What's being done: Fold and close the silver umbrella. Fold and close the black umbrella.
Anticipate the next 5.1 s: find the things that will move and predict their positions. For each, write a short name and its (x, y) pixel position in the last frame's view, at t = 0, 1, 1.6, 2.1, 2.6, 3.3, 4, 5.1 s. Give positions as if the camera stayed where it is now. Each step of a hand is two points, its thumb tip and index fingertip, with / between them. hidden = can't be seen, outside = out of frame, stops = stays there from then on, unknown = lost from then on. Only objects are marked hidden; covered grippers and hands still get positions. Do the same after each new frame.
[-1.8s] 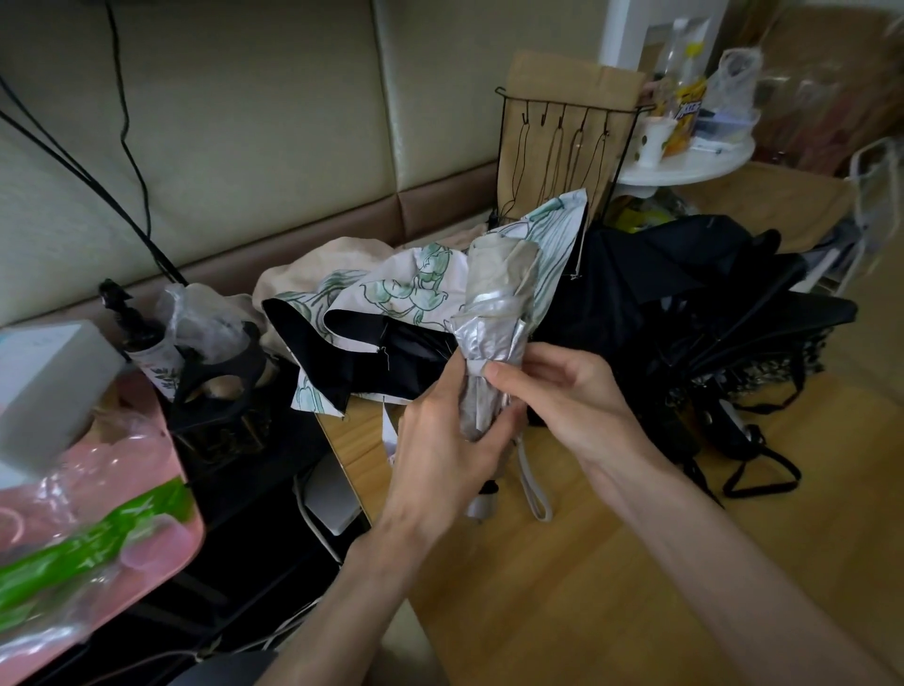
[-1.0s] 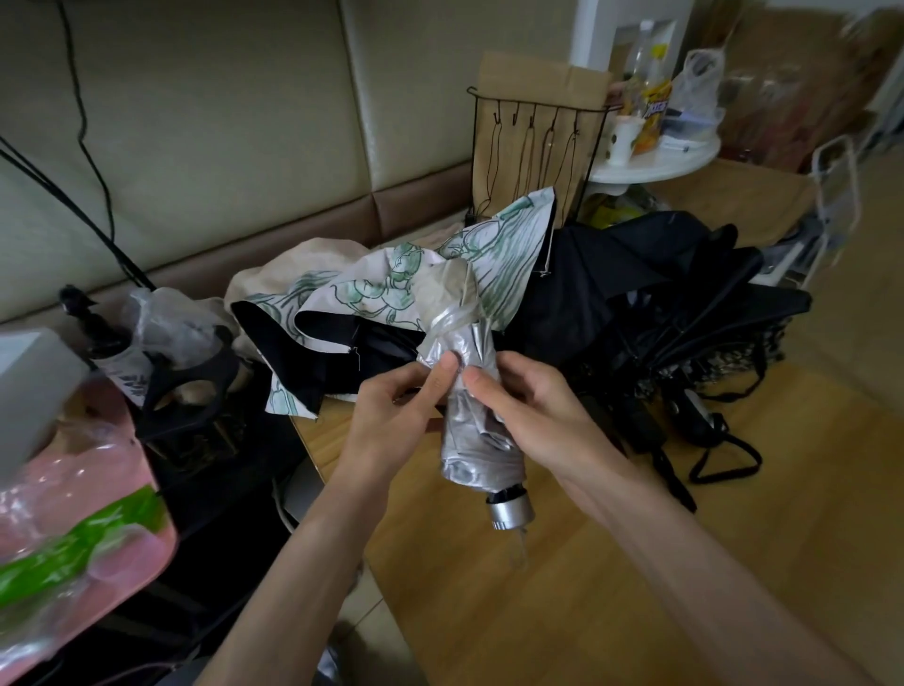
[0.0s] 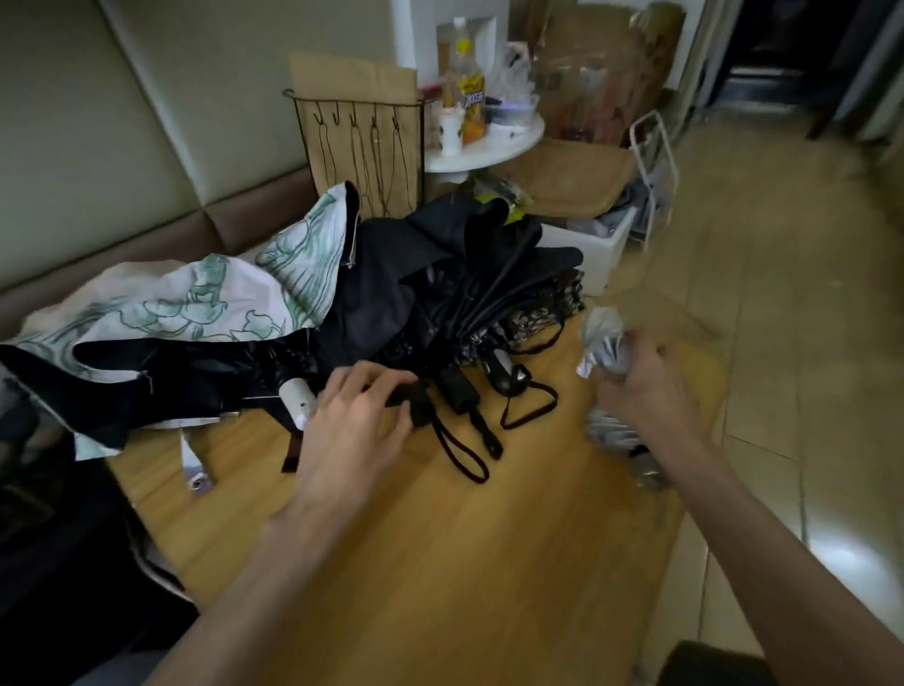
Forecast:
black and dark green folding umbrella: (480, 276) (480, 276) (480, 276) (471, 279) (466, 281) (448, 204) (440, 57) outside
left hand: (403, 407)/(409, 380) (333, 413)/(288, 376) (319, 420)/(291, 380) (315, 396)/(303, 376) (415, 429)/(411, 386) (399, 431)/(394, 382) (380, 421)/(376, 365) (350, 404)/(341, 355)
right hand: (591, 366)/(622, 342) (456, 336)/(477, 339) (466, 342)/(481, 347) (426, 387)/(457, 379) (413, 355)/(418, 375) (437, 281)/(439, 289) (436, 172)/(436, 176) (299, 116)/(314, 127)

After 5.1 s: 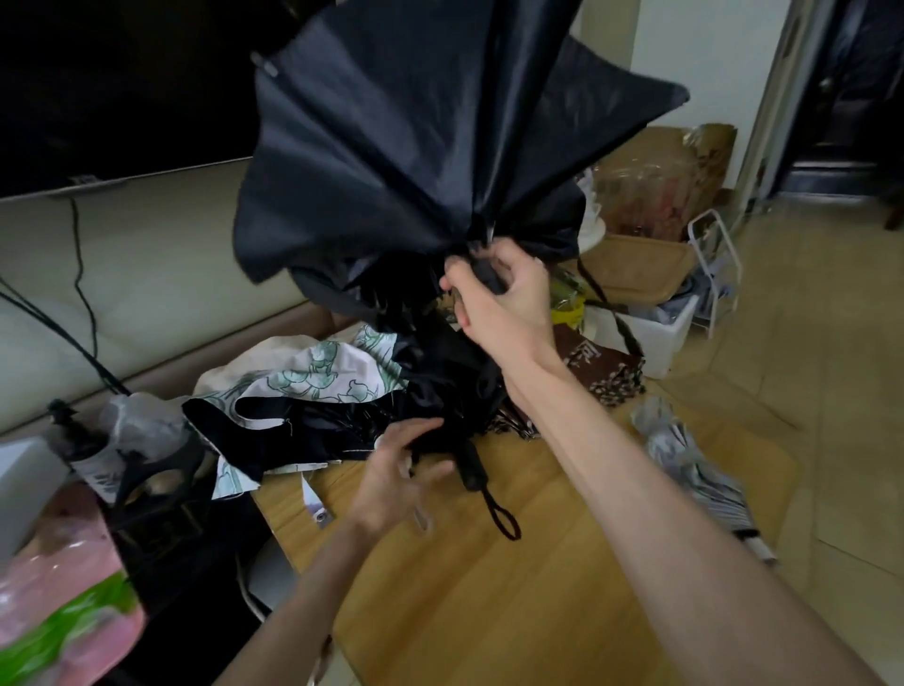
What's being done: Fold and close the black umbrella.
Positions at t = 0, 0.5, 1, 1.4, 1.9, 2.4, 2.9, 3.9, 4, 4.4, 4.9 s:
black and dark green folding umbrella: (438, 163) (366, 336) (336, 370) (344, 386) (319, 384) (345, 378) (354, 385) (348, 405) (346, 404) (354, 400) (367, 401)
left hand: (449, 463)/(444, 422) (335, 372)/(356, 384) (326, 405)/(332, 407) (335, 423)/(339, 415) (337, 417)/(345, 405) (333, 390)/(341, 389) (341, 431)/(329, 428) (325, 384)/(338, 395) (311, 379)/(339, 403) (341, 396)/(318, 391) (312, 422)/(292, 395)
right hand: (453, 264)/(464, 272) (352, 444)/(369, 435) (356, 488)/(364, 451) (357, 495)/(373, 487) (326, 381)/(343, 382) (374, 355)/(353, 368) (339, 390)/(360, 378) (367, 383)/(381, 374) (357, 386)/(370, 383) (324, 400)/(375, 374) (383, 405)/(398, 365)

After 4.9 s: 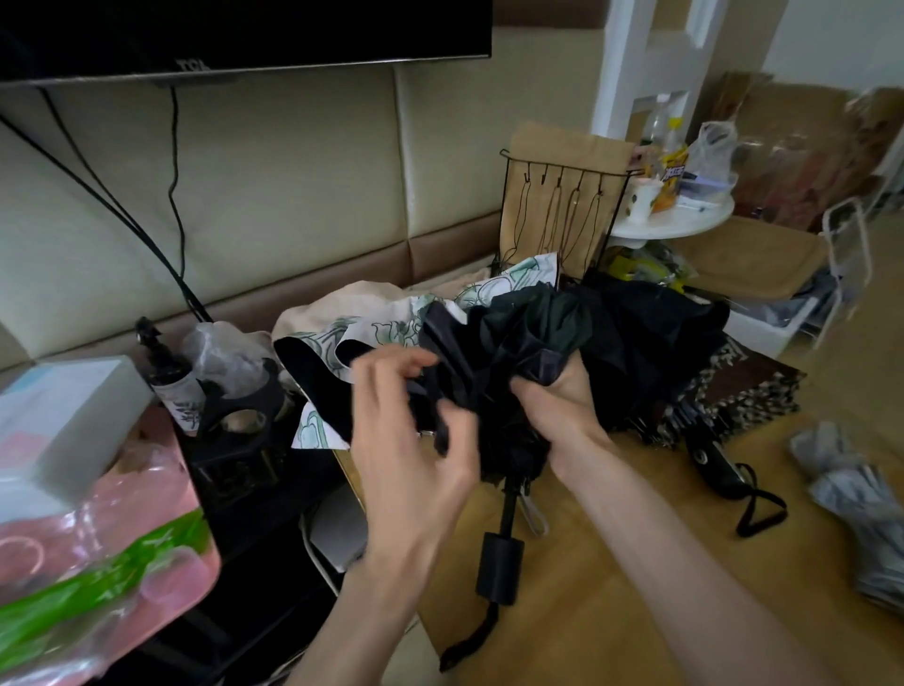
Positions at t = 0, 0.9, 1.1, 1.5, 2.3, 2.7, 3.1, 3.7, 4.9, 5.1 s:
black and dark green folding umbrella: (497, 379) (468, 376) (490, 370) (486, 376) (464, 368) (429, 351) (422, 354) (425, 348) (456, 349) (441, 347)
left hand: (450, 401)/(428, 363) (505, 425)/(453, 366) (518, 451)/(480, 372) (525, 446)/(452, 362) (523, 423)/(516, 439) (493, 390)/(494, 411) (500, 382)/(499, 392) (502, 396)/(499, 395) (516, 399)/(512, 406) (498, 389)/(485, 395)
right hand: (502, 383)/(522, 338) (476, 380)/(483, 327) (434, 378)/(521, 302) (459, 370)/(500, 305) (435, 357)/(478, 292) (461, 478)/(478, 400) (469, 470)/(482, 468) (476, 462)/(496, 455) (510, 437)/(506, 421) (506, 438)/(508, 409)

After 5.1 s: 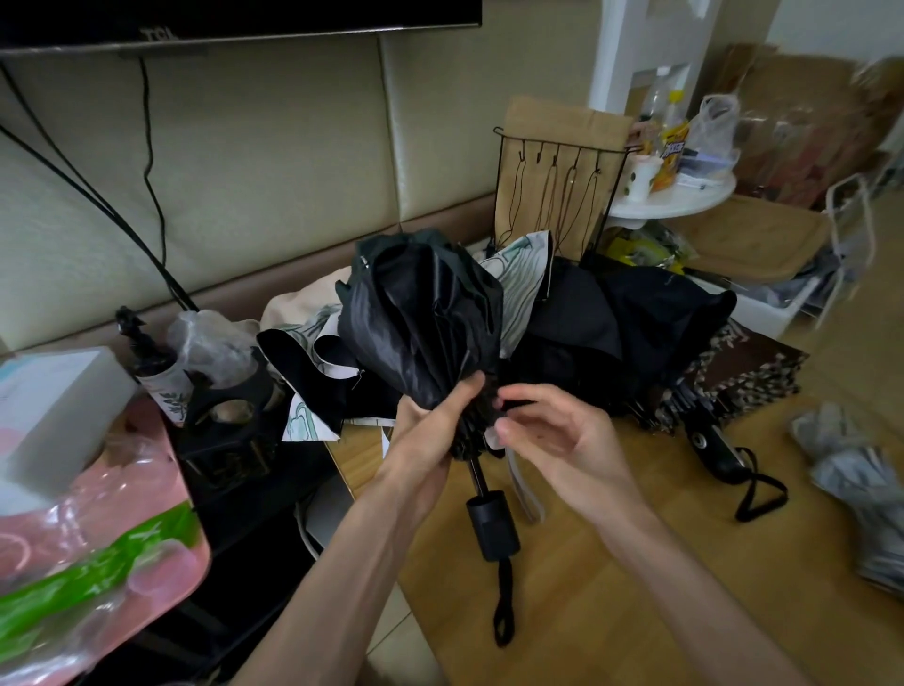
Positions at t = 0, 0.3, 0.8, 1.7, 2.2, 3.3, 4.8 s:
black and dark green folding umbrella: (431, 332) (405, 339) (398, 345) (365, 350) (376, 325) (355, 338) (412, 321)
left hand: (490, 375)/(477, 381) (471, 360)/(453, 381) (479, 361)/(470, 390) (434, 358)/(417, 367) (445, 344)/(416, 368) (429, 345)/(440, 371) (491, 354)/(494, 363)
right hand: (498, 425)/(500, 395) (457, 471)/(465, 461) (462, 440)/(470, 417) (449, 490)/(458, 410) (448, 489)/(463, 406) (455, 460)/(461, 400) (468, 450)/(473, 451)

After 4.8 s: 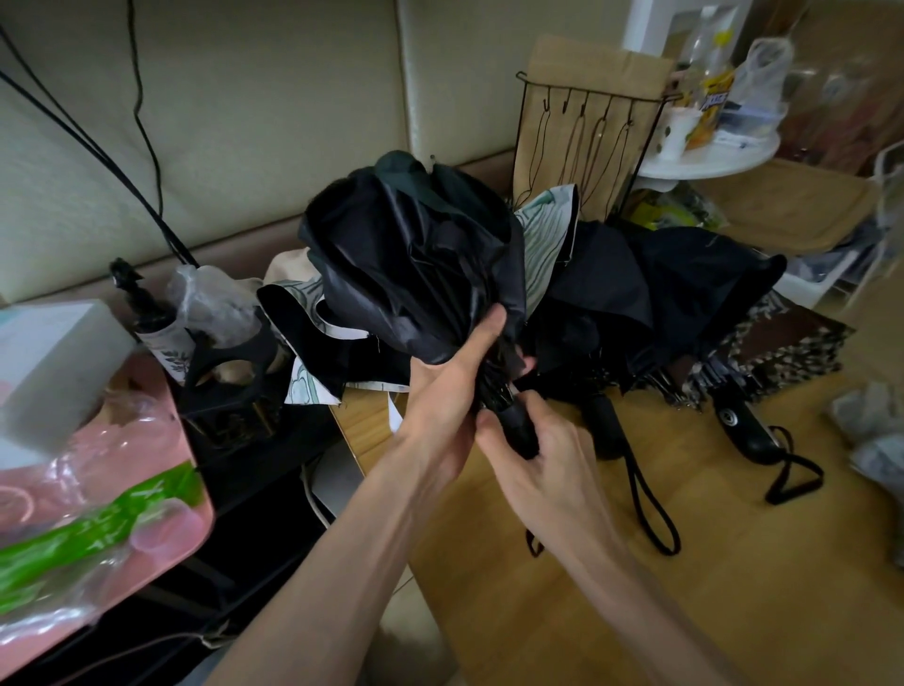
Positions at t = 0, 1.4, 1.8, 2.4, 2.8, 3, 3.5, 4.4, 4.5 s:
black and dark green folding umbrella: (424, 276) (389, 289) (390, 286) (390, 298) (386, 292) (382, 288) (406, 290) (413, 284) (416, 279)
left hand: (510, 315)/(513, 325) (476, 314)/(478, 351) (469, 300)/(476, 314) (480, 308)/(492, 335) (468, 299)/(474, 345) (467, 295)/(473, 342) (482, 304)/(486, 357) (490, 304)/(497, 338) (491, 301)/(494, 333)
right hand: (481, 419)/(486, 420) (467, 425)/(473, 457) (586, 377)/(522, 393) (507, 387)/(498, 448) (481, 419)/(500, 415) (486, 409)/(498, 449) (486, 420)/(483, 462) (485, 424)/(494, 462) (477, 421)/(487, 459)

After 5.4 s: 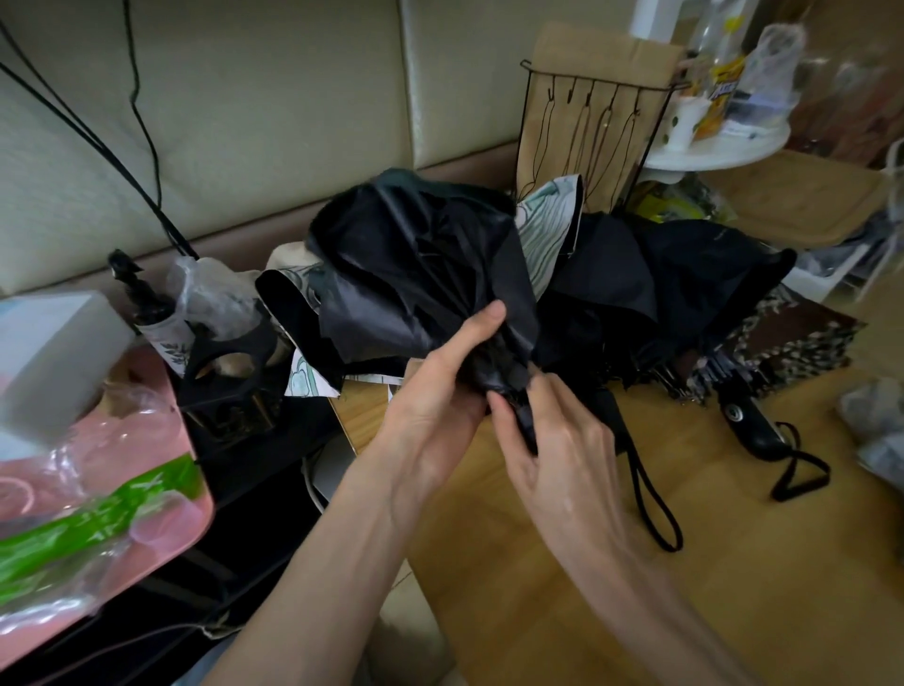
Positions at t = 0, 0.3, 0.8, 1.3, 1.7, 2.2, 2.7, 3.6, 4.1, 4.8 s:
black and dark green folding umbrella: (424, 283) (426, 286) (403, 260) (398, 261) (401, 262) (412, 257) (424, 254) (436, 262) (391, 274) (399, 285)
left hand: (511, 312)/(521, 319) (491, 307)/(503, 336) (448, 282)/(448, 328) (456, 281)/(460, 319) (460, 280)/(470, 319) (473, 289)/(472, 321) (491, 295)/(483, 327) (504, 303)/(498, 339) (454, 292)/(459, 315) (464, 309)/(462, 339)
right hand: (492, 394)/(511, 364) (467, 409)/(488, 371) (452, 428)/(462, 461) (474, 435)/(486, 469) (460, 432)/(489, 462) (465, 429)/(479, 456) (479, 420)/(493, 444) (479, 427)/(490, 426) (474, 421)/(469, 425) (467, 427)/(454, 426)

